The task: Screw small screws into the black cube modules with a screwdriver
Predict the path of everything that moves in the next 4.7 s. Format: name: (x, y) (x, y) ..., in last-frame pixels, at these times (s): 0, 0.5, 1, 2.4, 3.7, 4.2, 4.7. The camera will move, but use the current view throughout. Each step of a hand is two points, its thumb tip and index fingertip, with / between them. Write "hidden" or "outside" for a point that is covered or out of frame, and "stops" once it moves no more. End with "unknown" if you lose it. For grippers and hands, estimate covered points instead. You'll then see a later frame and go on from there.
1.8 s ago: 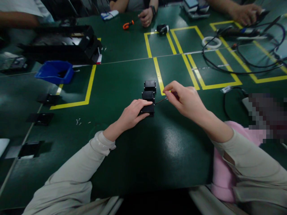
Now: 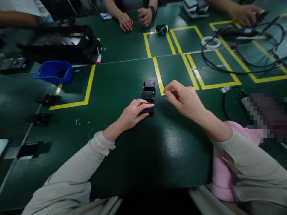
right hand: (165, 93)/(165, 94) (167, 92)/(165, 93) (164, 94)/(164, 94) (164, 93)/(164, 95) (167, 93)/(163, 90) (165, 93)/(165, 94) (169, 92)/(163, 87)

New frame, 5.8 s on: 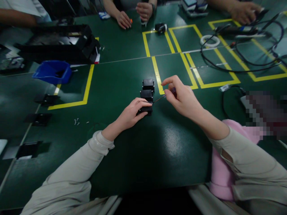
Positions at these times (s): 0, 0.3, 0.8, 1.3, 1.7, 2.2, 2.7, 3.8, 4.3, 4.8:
right hand: (166, 92)/(162, 86) (166, 92)/(162, 86) (164, 92)/(163, 90) (164, 92)/(164, 92) (165, 91)/(163, 91) (166, 91)/(164, 89) (164, 91)/(166, 93) (166, 91)/(163, 87) (165, 92)/(165, 93) (165, 91)/(164, 93)

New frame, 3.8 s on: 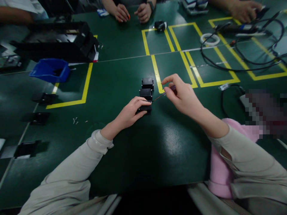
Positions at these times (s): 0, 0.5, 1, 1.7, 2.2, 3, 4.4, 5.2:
right hand: (166, 90)/(162, 86) (164, 90)/(164, 91) (164, 90)/(163, 92) (164, 89)/(165, 93) (164, 90)/(162, 89) stops

